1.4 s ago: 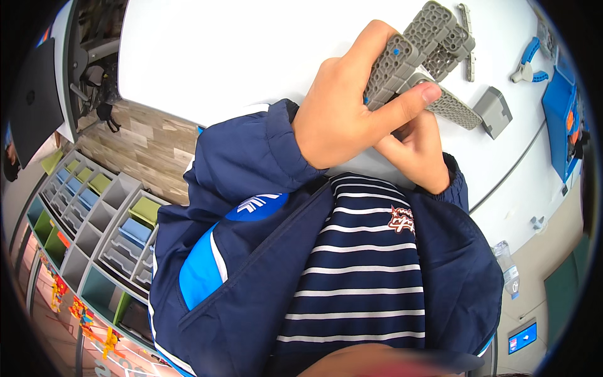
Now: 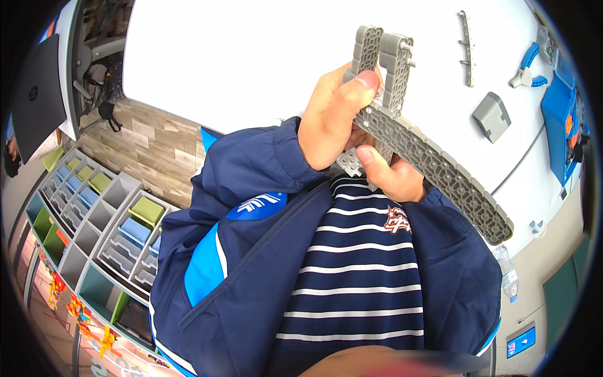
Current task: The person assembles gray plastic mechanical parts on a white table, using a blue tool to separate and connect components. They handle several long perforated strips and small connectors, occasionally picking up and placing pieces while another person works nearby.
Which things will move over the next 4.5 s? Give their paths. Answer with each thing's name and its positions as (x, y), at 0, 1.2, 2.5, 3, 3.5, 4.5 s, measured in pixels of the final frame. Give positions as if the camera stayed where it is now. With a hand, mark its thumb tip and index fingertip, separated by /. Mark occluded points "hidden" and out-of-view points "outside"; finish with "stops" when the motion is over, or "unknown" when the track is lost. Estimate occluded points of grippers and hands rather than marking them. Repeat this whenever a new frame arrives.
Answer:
long gray beam with blue pins: (367, 61) (366, 68) (383, 73) (203, 75) (330, 50) (386, 129)
short gray beam: (358, 61) hidden hidden (217, 101) (325, 83) hidden
long gray perforated beam: (394, 85) (414, 5) stops
long gray beam with white connector: (436, 170) (445, 127) (421, 178) (447, 155) (448, 76) (487, 81)
white corner connector: (350, 162) (364, 148) (338, 168) (268, 163) (351, 131) (284, 167)
left hand: (369, 76)/(389, 92) (357, 40)/(387, 67) (369, 68)/(375, 109) (137, 70)/(248, 73) (314, 46)/(350, 40) (376, 133)/(366, 127)
right hand: (350, 148)/(346, 122) (413, 144)/(406, 77) (396, 153)/(399, 172) (483, 137)/(442, 161) (474, 78)/(446, 85) (384, 121)/(386, 123)

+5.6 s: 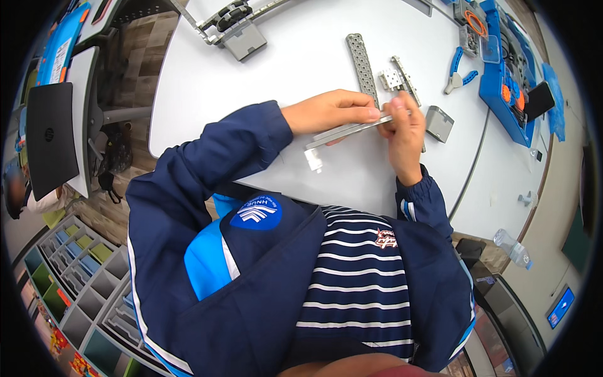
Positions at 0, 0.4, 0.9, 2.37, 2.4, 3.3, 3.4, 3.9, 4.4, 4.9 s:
long gray beam with blue pins: (349, 131) (373, 77) (370, 87) (373, 124) (373, 123) (330, 70) (331, 71) (335, 71) (340, 61) (351, 68)
short gray beam: (334, 133) (364, 82) (361, 93) hidden hidden (319, 85) (320, 85) (325, 87) (334, 77) (343, 77)
white corner connector: (314, 159) (346, 127) (346, 141) (382, 79) stops
blue-handled pin pliers: (458, 74) (458, 74) (458, 74) (458, 74) (458, 74) (465, 71) (473, 77) (362, 124) (364, 126) (368, 134)
left hand: (377, 113)/(373, 129) (360, 86)/(364, 112) (370, 107)/(361, 101) (372, 131)/(383, 109) (371, 130)/(382, 109) (328, 43)/(349, 62) (328, 45)/(346, 62) (331, 50)/(350, 74) (335, 57)/(347, 76) (349, 75)/(341, 85)
right hand: (394, 97)/(395, 116) (376, 120)/(397, 85) (341, 146)/(347, 136) (399, 107)/(378, 105) (399, 108)/(378, 104) (460, 76)/(465, 75) (477, 86)/(472, 82) (378, 111)/(359, 126) (378, 114)/(362, 134) (378, 122)/(366, 146)

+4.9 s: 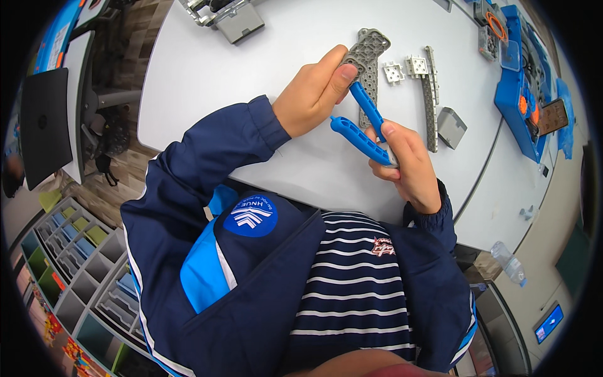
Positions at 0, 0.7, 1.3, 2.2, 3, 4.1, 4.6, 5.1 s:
long gray beam with blue pins: (359, 58) (356, 58) (347, 55) (345, 66) (336, 63) (355, 71) (322, 24) (304, 17)
short gray beam: (350, 68) (347, 72) (340, 69) (340, 83) (331, 79) (343, 83) (319, 44) (314, 80)
blue-handled pin pliers: (372, 135) (381, 130) (356, 147) (377, 131) (368, 136) (387, 126) (399, 108) (390, 110)
left hand: (356, 67)/(347, 77) (352, 56)/(359, 83) (339, 48)/(350, 74) (341, 48)/(348, 79) (332, 43)/(350, 67) (349, 50)/(378, 72) (342, 48)/(326, 23) (307, 28)/(317, 24)
right hand: (385, 122)/(370, 148) (391, 117)/(382, 143) (372, 131)/(366, 162) (378, 123)/(380, 152) (368, 127)/(372, 159) (378, 114)/(381, 144) (401, 102)/(391, 125) (398, 103)/(379, 127)

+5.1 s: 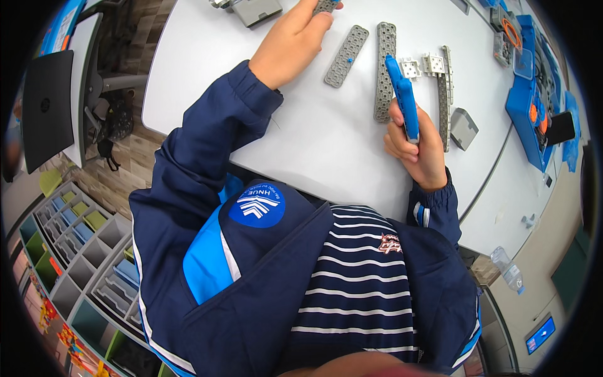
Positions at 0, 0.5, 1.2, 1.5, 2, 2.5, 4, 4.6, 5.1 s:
long gray beam with blue pins: (325, 6) (353, 40) (329, 28) (322, 27) (317, 35) stops
long gray perforated beam: (384, 73) (384, 73) (384, 73) (382, 67) (363, 76) (340, 88) (319, 90) (365, 71) (355, 85)
blue-handled pin pliers: (406, 106) (386, 115) (412, 103) (401, 106) (416, 128) (408, 108) (405, 111) (420, 97) (432, 78)
small gray square plate: hidden hidden hidden hidden (352, 17) (385, 45) (361, 43) hidden hidden
left hand: (327, 17)/(336, 14) (349, 22)/(377, 36) (334, 31)/(332, 14) (329, 27)/outside (370, 33)/(371, 16) (381, 54)/(393, 59) (368, 77)/(370, 63) (386, 70)/(384, 25) (412, 88)/(395, 26)
right hand: (414, 99)/(393, 121) (398, 105)/(385, 129) (395, 110)/(417, 101) (389, 110)/(408, 104) (374, 122)/(398, 126) (384, 123)/(390, 113) (392, 118)/(382, 136) (400, 107)/(402, 111) (414, 93)/(421, 79)

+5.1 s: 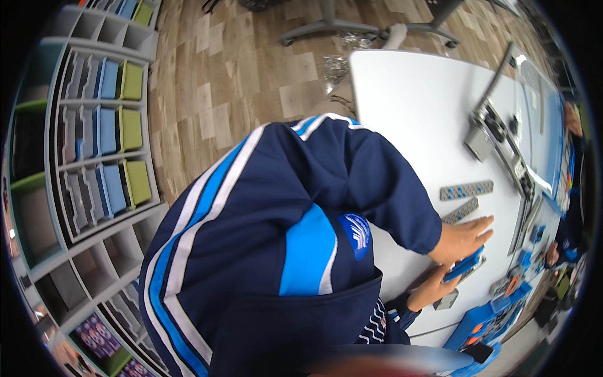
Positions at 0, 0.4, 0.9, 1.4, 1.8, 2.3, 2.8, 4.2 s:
blue-handled pin pliers: (464, 266) (468, 262) (453, 241) (434, 219) (388, 187) (370, 190) (379, 185) (373, 162)
left hand: (457, 261)/(489, 233) (464, 259)/(484, 247) (421, 200)/(441, 199) (295, 82)/(294, 71) (264, 63)/(253, 52) (265, 56)/(254, 44) (271, 56)/(260, 48) (272, 76)/(272, 80)
right hand: (450, 262)/(458, 259) (453, 255)/(467, 255) (443, 233)/(457, 234) (420, 211)/(430, 210) (382, 184)/(390, 179) (369, 186)/(377, 184) (375, 184)/(381, 182) (376, 158)/(381, 153)

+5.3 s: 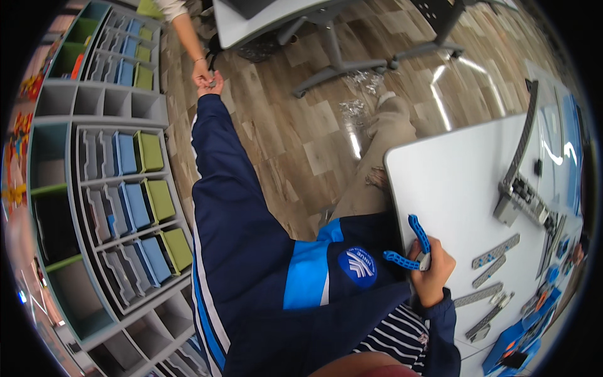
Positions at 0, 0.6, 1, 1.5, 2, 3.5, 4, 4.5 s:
long gray beam with white connector: (485, 319) (485, 319) (485, 319) (500, 309) (476, 290) hidden (473, 282) (472, 278)
blue-handled pin pliers: (415, 251) (415, 292) (507, 334) (489, 316) (470, 298) (467, 306) (470, 299) (469, 294)
small gray square plate: (211, 84) (310, 151) (465, 286) hidden hidden hidden hidden hidden
left hand: (200, 82)/(209, 81) (245, 64)/(249, 56) (458, 285)/(475, 286) (471, 292)/(492, 285) (474, 296)/(481, 295) (473, 294)/(485, 279) (466, 289)/(483, 270) (465, 285)/(481, 270)
right hand: (418, 248)/(423, 239) (421, 284)/(437, 276) (502, 328)/(499, 331) (490, 314)/(492, 319) (465, 302)/(483, 294) (464, 306)/(491, 293) (465, 300)/(476, 288) (462, 297)/(475, 284)

